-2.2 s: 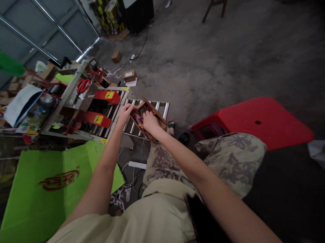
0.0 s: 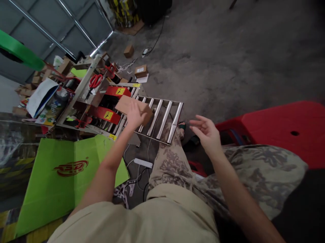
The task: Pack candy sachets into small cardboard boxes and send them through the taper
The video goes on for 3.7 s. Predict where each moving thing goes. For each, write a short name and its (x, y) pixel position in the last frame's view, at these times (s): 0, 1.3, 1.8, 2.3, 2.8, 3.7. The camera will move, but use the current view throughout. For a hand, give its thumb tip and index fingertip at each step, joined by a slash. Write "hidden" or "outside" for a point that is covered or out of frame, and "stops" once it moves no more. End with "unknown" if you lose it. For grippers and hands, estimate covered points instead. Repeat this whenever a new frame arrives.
small cardboard box of candy sachets: hidden hidden outside (155, 118) (158, 118) (157, 122)
left hand: (146, 112)/(136, 102) outside unknown

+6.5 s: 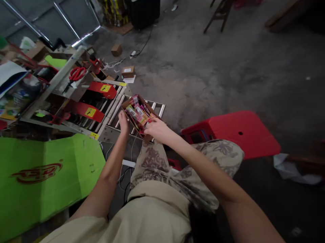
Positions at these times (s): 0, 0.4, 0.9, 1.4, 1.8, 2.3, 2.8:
small cardboard box of candy sachets: (140, 116) (142, 117) (142, 120) (146, 118) (143, 119) stops
left hand: (120, 106)/(124, 106) (124, 102)/(127, 104) (137, 102)/(135, 107) (147, 113)/(146, 114) (146, 110)/(145, 111) (140, 119)/(141, 115) (141, 122)/(143, 116)
right hand: (147, 134)/(146, 135) (136, 125)/(135, 113) (143, 121)/(137, 119) (139, 120)/(143, 118) (145, 119)/(149, 106) (143, 129)/(146, 116) (147, 125)/(148, 114)

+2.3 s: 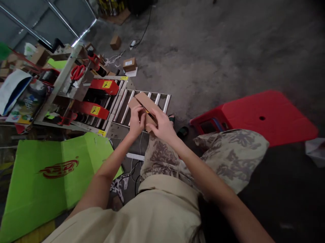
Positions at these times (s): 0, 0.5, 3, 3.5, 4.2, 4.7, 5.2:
small cardboard box of candy sachets: hidden hidden hidden outside (142, 106) (144, 106) (148, 107)
left hand: (143, 112)/(144, 108) (144, 115)/(147, 109) outside unknown

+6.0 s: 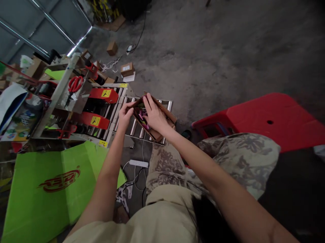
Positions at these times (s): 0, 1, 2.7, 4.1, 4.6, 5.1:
small cardboard box of candy sachets: (153, 119) (155, 118) (105, 105) hidden hidden hidden
small cardboard box of candy sachets: hidden hidden hidden hidden (224, 95) (151, 118)
left hand: (134, 108)/(135, 104) (143, 98)/(138, 105) (118, 104)/(105, 96) outside unknown
right hand: (146, 113)/(144, 97) (150, 113)/(145, 115) (199, 132)/(200, 126) unknown

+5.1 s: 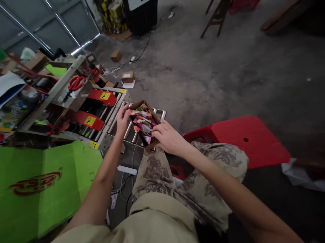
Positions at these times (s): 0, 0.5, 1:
small cardboard box of candy sachets: (145, 125) (150, 126) (153, 128)
left hand: (131, 111)/(132, 107) (132, 111)/(132, 112) (143, 111)/(139, 118)
right hand: (151, 144)/(150, 137) (137, 128)/(135, 126) (142, 125)/(137, 126)

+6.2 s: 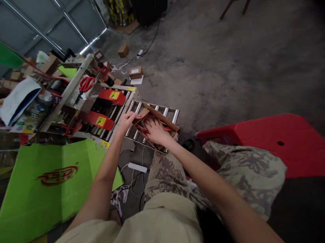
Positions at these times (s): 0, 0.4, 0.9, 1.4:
left hand: (137, 114)/(140, 118) (143, 109)/(139, 116) (144, 112)/(140, 115) (142, 110)/(142, 102)
right hand: (145, 131)/(144, 122) (154, 129)/(146, 126) (148, 125)/(153, 122) (157, 123)/(157, 110)

